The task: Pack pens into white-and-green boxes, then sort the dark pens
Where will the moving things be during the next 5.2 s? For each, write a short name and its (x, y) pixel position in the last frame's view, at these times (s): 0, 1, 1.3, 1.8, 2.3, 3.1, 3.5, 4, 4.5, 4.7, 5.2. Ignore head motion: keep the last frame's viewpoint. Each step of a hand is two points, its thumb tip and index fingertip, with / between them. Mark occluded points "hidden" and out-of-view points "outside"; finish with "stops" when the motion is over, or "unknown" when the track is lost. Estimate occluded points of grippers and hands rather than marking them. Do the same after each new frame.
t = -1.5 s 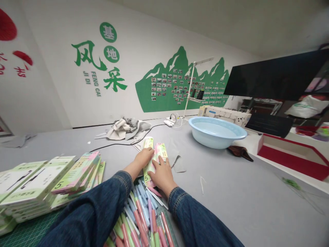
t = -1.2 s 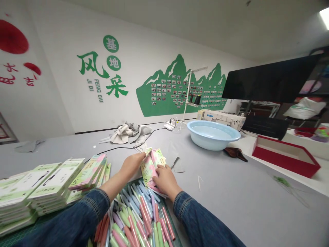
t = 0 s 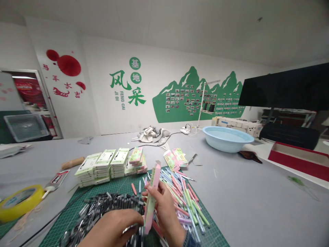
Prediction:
pink-and-green pen box: (152, 198) (140, 216) (143, 216) (143, 218) (144, 221) (140, 227) (139, 230) (139, 232) (138, 233) (140, 233) (146, 227)
left hand: (136, 226)/(145, 228) (136, 191)/(136, 188) (137, 191)/(134, 186) (137, 189)/(136, 187) (138, 190)/(136, 192) (138, 191)/(143, 185) (136, 194)/(140, 192) (134, 198)/(139, 196) (131, 200)/(139, 202) (133, 204)/(141, 201) (135, 202)/(143, 193)
right hand: (149, 186)/(149, 183) (143, 216)/(133, 199) (142, 206)/(157, 181) (146, 201)/(153, 183) (147, 200)/(152, 184) (140, 211)/(147, 190) (136, 218)/(145, 191) (135, 218)/(140, 192) (135, 216)/(137, 193) (137, 212)/(139, 193) (144, 202)/(146, 185)

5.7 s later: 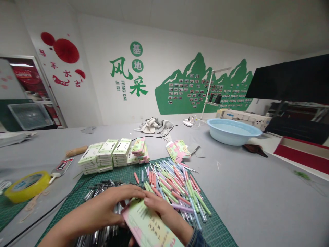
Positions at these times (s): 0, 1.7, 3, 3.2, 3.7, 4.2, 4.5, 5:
pink-and-green pen box: (150, 226) (132, 145) stops
pink-and-green pen box: (173, 151) (180, 147) (164, 195) (161, 199) (159, 204) (159, 201) (156, 189) (144, 215)
left hand: (131, 221)/(148, 197) (185, 159)/(180, 147) (145, 203)/(153, 194) (144, 201)/(150, 189) (157, 221)/(164, 198) (155, 209)/(159, 213) (153, 207)/(158, 208) (140, 188)/(144, 179)
right hand: (147, 200)/(134, 193) (174, 178)/(175, 176) (172, 177)/(166, 172) (169, 178)/(165, 178) (163, 183)/(163, 179) (164, 180)/(165, 183) (160, 183)/(164, 175) (142, 208)/(159, 173)

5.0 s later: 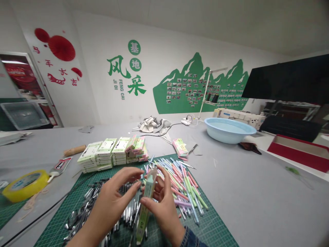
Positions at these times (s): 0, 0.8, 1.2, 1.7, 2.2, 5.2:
pink-and-green pen box: (146, 204) (144, 204) (147, 196) (144, 199) (145, 197) (164, 144)
left hand: (140, 183)/(144, 175) (142, 186)/(148, 170) (142, 181)/(147, 168) (142, 185)/(146, 181) (137, 199)/(150, 176) (159, 165)/(162, 165)
right hand: (143, 201)/(159, 169) (135, 216)/(153, 176) (143, 209)/(153, 179) (144, 212)/(148, 181) (146, 209)/(147, 179) (174, 190)/(170, 179)

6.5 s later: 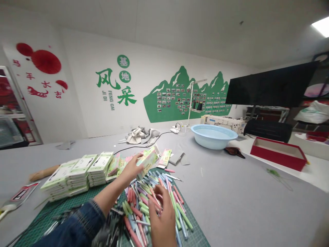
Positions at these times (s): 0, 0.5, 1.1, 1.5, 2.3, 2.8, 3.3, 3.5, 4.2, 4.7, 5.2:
pink-and-green pen box: (148, 161) (86, 228) (52, 242) (61, 238) outside hidden hidden hidden outside outside outside
left hand: (141, 168)/(143, 156) (120, 223)/(132, 197) (114, 235)/(124, 216) (118, 234)/(123, 223) outside/(130, 209) (97, 220)/(107, 208) (99, 219)/(107, 201) (98, 209)/(109, 194) (103, 212)/(113, 202) (100, 224)/(114, 199) (95, 227)/(117, 195)
right hand: (153, 199)/(157, 186) (131, 193)/(134, 191) (122, 207)/(124, 192) (124, 204)/(127, 193) (123, 207)/(129, 195) (108, 226)/(131, 191) (107, 230)/(123, 198) (104, 237)/(119, 200) (104, 243)/(112, 203) (109, 240)/(110, 204) (114, 226)/(122, 195)

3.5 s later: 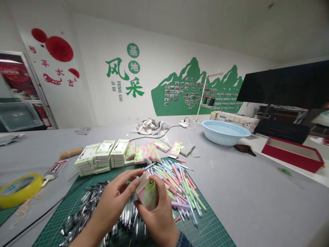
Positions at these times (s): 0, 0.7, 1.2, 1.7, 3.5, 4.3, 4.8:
pink-and-green pen box: (162, 145) (162, 145) (162, 145) (162, 145) (167, 146) (143, 150) (140, 148)
left hand: (139, 181)/(144, 171) (142, 183)/(147, 178) (139, 193)/(148, 175) (135, 194)/(152, 172) (168, 151)/(164, 140) (143, 160)/(144, 151) (145, 150)/(142, 148)
right hand: (141, 203)/(152, 177) (141, 208)/(146, 179) (144, 206)/(144, 179) (147, 197)/(154, 173) unknown

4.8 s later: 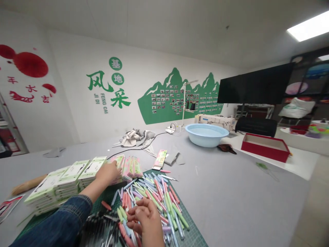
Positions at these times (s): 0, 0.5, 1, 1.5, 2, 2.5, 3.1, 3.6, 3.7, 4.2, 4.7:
pink-and-green pen box: (160, 159) (162, 158) (154, 150) (140, 208) (118, 224) (119, 227) (114, 237) (107, 237) (109, 237) (107, 235) (105, 238)
left hand: (121, 167)/(118, 165) (163, 166)/(160, 158) (153, 158)/(151, 157) (124, 238)/(136, 212) (108, 243)/(116, 232) outside (86, 222)/(97, 201) (89, 228)/(103, 202) (89, 227)/(102, 202) (94, 221)/(106, 205) (94, 219)/(107, 208)
right hand: (136, 205)/(138, 205) (149, 198)/(152, 196) unknown

